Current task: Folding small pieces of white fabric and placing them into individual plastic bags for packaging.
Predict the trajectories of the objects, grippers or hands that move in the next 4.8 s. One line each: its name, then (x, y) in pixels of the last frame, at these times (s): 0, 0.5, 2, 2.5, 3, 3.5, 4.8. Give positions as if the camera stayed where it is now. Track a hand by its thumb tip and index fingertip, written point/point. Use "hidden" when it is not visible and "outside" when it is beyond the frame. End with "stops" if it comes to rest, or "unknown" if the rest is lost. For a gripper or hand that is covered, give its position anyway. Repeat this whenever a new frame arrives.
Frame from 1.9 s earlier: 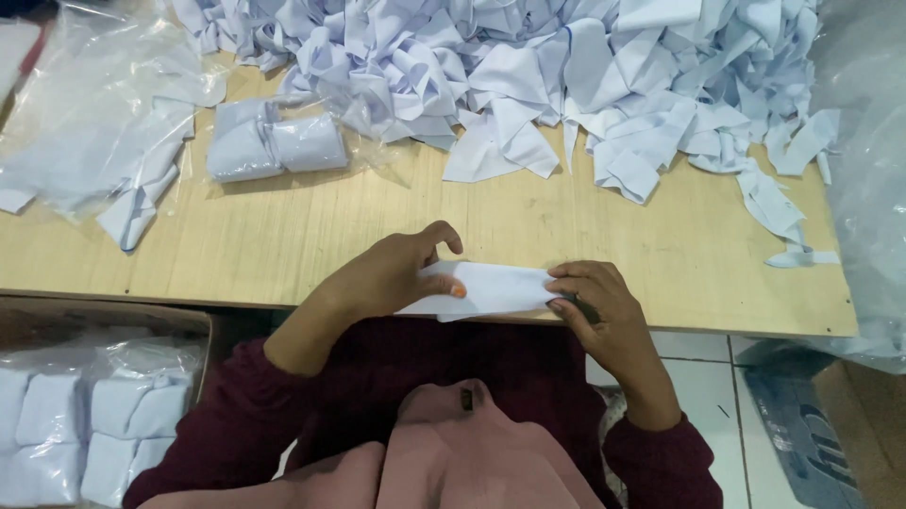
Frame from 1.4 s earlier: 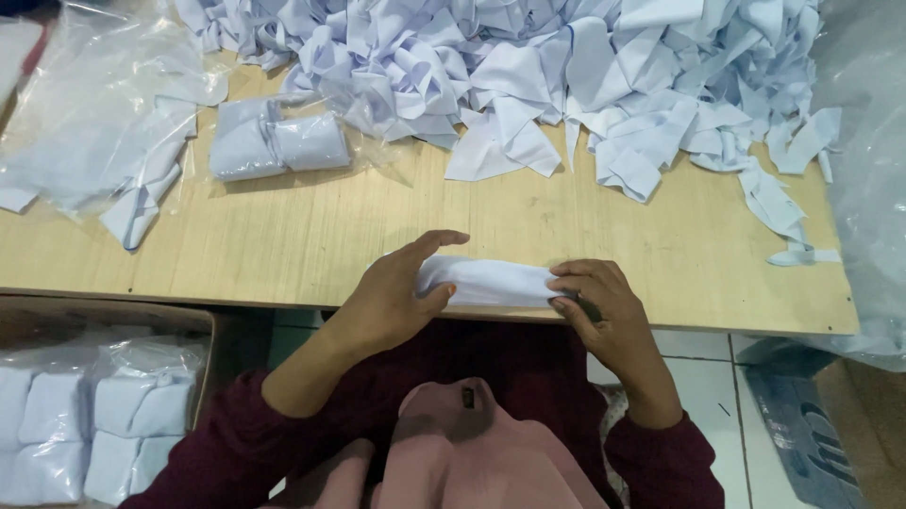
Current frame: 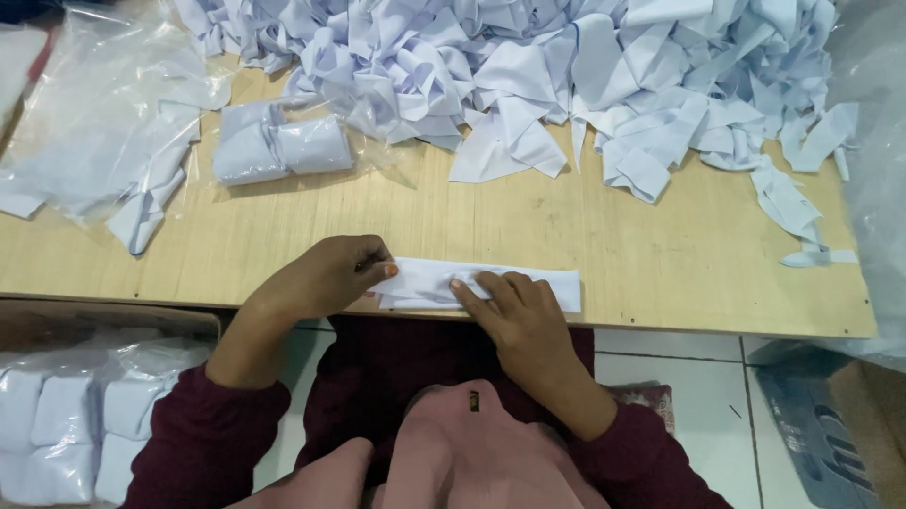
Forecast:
small folded white fabric piece: (467, 284) (463, 286) (517, 250) (519, 250) (529, 236) (529, 231) (532, 66)
clear plastic bag of folded white fabric: (286, 146) (286, 146) (286, 146) (286, 146) (286, 146) (286, 146) (390, 196)
left hand: (391, 267)/(396, 260) (366, 275)/(390, 275) (492, 249)/(485, 250) (504, 259)/(500, 237) (522, 233)/(516, 213) (521, 216)/(506, 203) (403, 185)/(364, 166)
right hand: (503, 301)/(477, 285) (471, 304)/(449, 285) (548, 286)/(520, 269) (496, 298)/(498, 284) (532, 230)/(559, 213) (534, 214)/(548, 214) (559, 56)/(557, 43)

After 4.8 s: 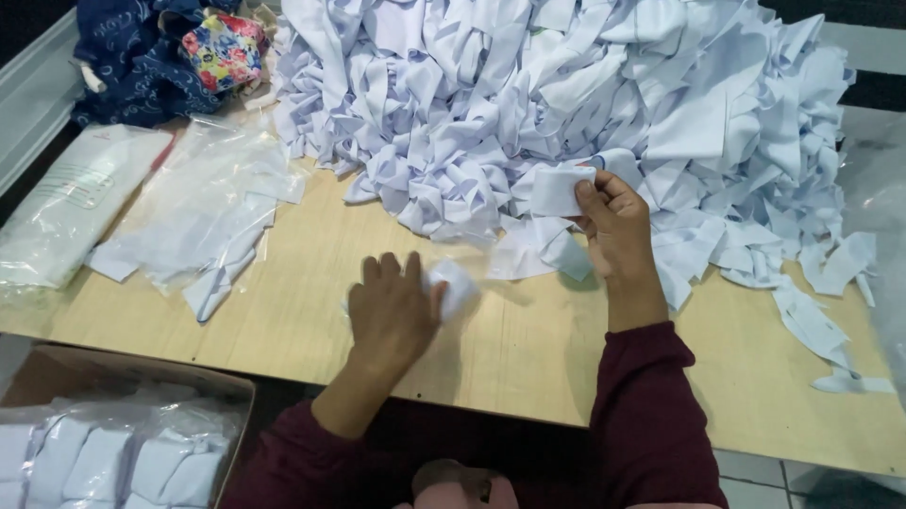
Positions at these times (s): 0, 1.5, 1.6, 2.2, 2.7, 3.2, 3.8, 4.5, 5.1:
small folded white fabric piece: (561, 191) (503, 230) (502, 230) (505, 225) (500, 220) (494, 216) (485, 229) (474, 250) (470, 244)
clear plastic bag of folded white fabric: (432, 290) (465, 312) (465, 309) (465, 306) (468, 309) (466, 302) (468, 311) (467, 311) (462, 306)
left hand: (444, 282)/(412, 262) (497, 202)/(501, 200) (493, 204)/(498, 206) (473, 257)/(477, 230) (487, 219)/(493, 229) (483, 194)/(496, 190) (473, 204)/(476, 208) (485, 197)/(485, 209) (474, 221)/(467, 228)
right hand: (584, 186)/(583, 174) (514, 215)/(520, 204) (514, 211)/(519, 203) (521, 214)/(522, 205) (513, 208)/(510, 195) (507, 202)/(502, 192) (501, 214)/(492, 203) (490, 234)/(495, 221) (481, 226)/(494, 219)

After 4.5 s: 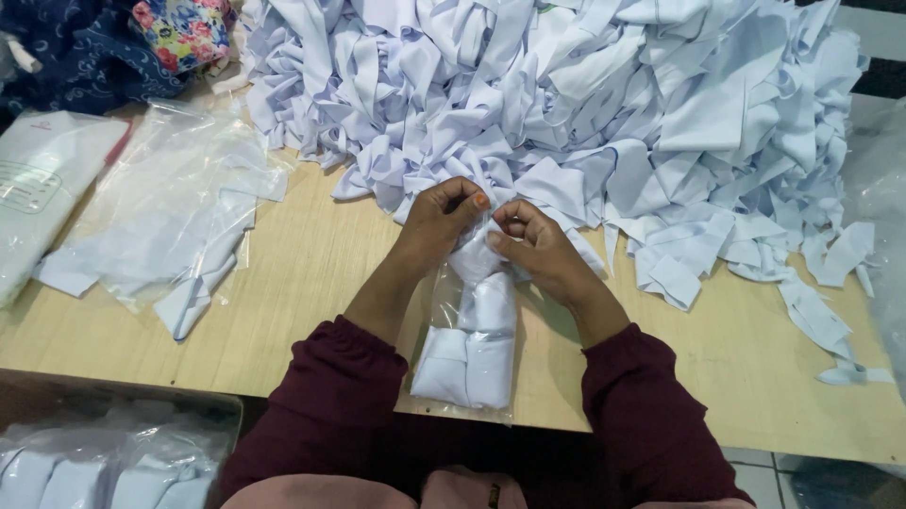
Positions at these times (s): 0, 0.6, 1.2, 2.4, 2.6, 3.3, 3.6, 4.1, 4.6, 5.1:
small folded white fabric piece: (476, 254) (471, 248) (448, 265) (447, 268) (437, 281) (470, 239) (473, 246) (476, 249) (469, 250) (466, 248)
clear plastic bag of folded white fabric: (471, 322) (465, 317) (445, 318) (448, 307) (444, 313) (461, 285) (459, 290) (455, 291) (450, 292) (448, 290)
left hand: (487, 197)/(486, 209) (475, 223)/(465, 230) (466, 218)/(459, 233) (474, 224)/(468, 225) (478, 232)/(471, 229) (482, 270)/(484, 234) (479, 278)/(489, 240) (480, 270)/(485, 254) (472, 265)/(474, 251) (471, 262)/(472, 252)
right hand: (492, 237)/(497, 221) (484, 229)/(496, 220) (462, 258)/(472, 253) (483, 237)/(473, 250) (469, 255)/(465, 272) (515, 250)/(522, 246) (513, 262)/(515, 263) (498, 297)/(517, 294) (491, 315)/(474, 290) (490, 304)/(488, 289)

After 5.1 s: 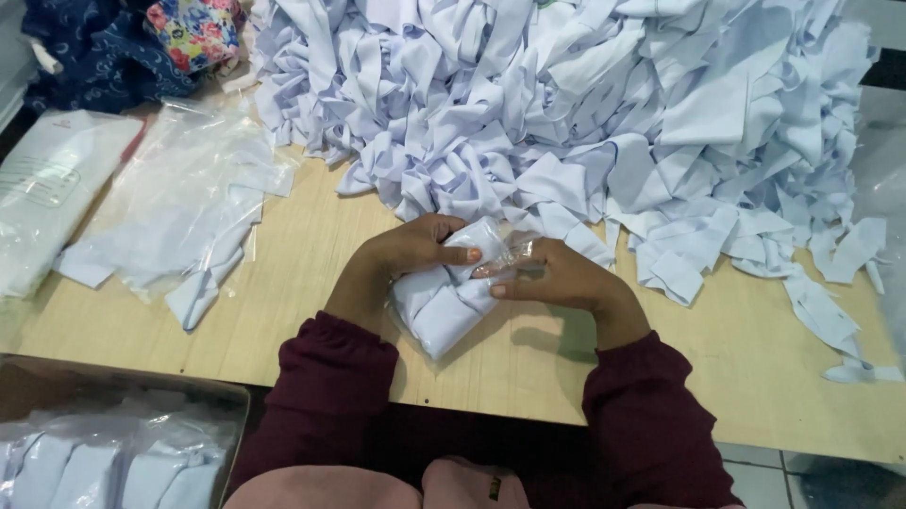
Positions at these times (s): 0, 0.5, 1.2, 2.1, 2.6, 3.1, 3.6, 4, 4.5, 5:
small folded white fabric piece: (470, 243) (471, 246) (467, 240) (484, 212) (489, 198) (480, 199) (483, 232) (496, 278) (492, 271) (479, 264)
clear plastic bag of folded white fabric: (452, 284) (452, 288) (456, 282) (505, 239) (505, 218) (500, 217) (500, 257) (508, 296) (505, 290) (495, 283)
left hand: (474, 257)/(476, 248) (477, 259)/(480, 252) (481, 249)/(483, 240) (508, 247)/(494, 198) (500, 245)/(489, 202) (509, 240)/(492, 199) (495, 220)/(489, 203) (511, 251)/(509, 243) (485, 209)/(495, 218) (462, 185)/(468, 194)
right hand: (492, 297)/(491, 283) (486, 290)/(525, 305) (506, 273)/(510, 254) (514, 209)/(520, 210) (511, 221)/(525, 178) (501, 241)/(529, 177) (541, 198)/(532, 205) (580, 185)/(583, 197) (584, 176)/(567, 177) (546, 206)/(567, 192)

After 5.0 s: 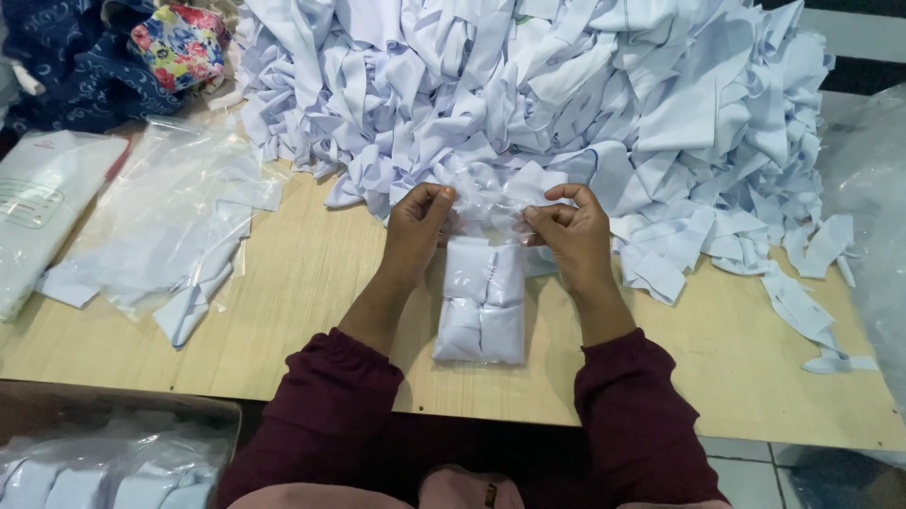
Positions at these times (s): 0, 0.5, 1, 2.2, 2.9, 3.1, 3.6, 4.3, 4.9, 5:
small folded white fabric piece: (467, 269) (470, 260) (463, 247) (469, 271) (469, 245) (463, 254) (374, 267) outside outside outside
clear plastic bag of folded white fabric: (483, 287) (484, 282) (478, 274) (447, 295) (464, 275) (457, 283) (374, 302) outside outside outside
left hand: (448, 192)/(454, 200) (439, 204)/(457, 186) (440, 199)/(452, 194) (499, 275)/(476, 235) (408, 298)/(362, 273) (414, 323)/(374, 302) (325, 358)/(299, 329) outside outside outside
right hand: (529, 210)/(549, 196) (544, 222)/(530, 185) (528, 203)/(516, 193) (497, 234)/(498, 252) (516, 226)/(511, 237) (517, 233)/(512, 247) (437, 234)/(431, 250) outside outside outside

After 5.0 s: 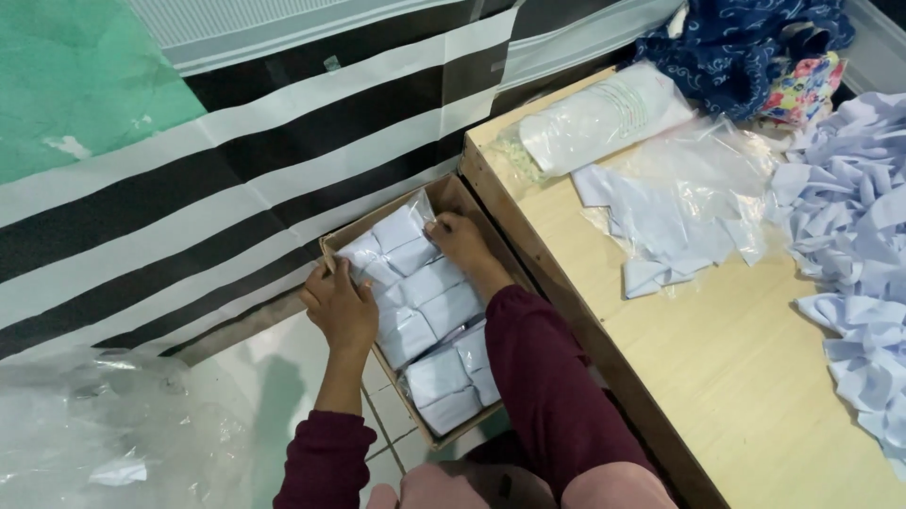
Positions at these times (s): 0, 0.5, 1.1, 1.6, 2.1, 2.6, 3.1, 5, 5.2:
empty clear plastic bag: hidden (641, 244) (664, 311) outside outside (882, 408) stops
left hand: (366, 283)/(347, 263) (562, 253)/(560, 236) (673, 248)/(647, 222) outside (805, 380)/(797, 351) outside outside outside/(887, 381) outside
right hand: (426, 228)/(429, 228) (599, 203)/(600, 197) (653, 268)/(649, 264) outside outside outside outside unknown

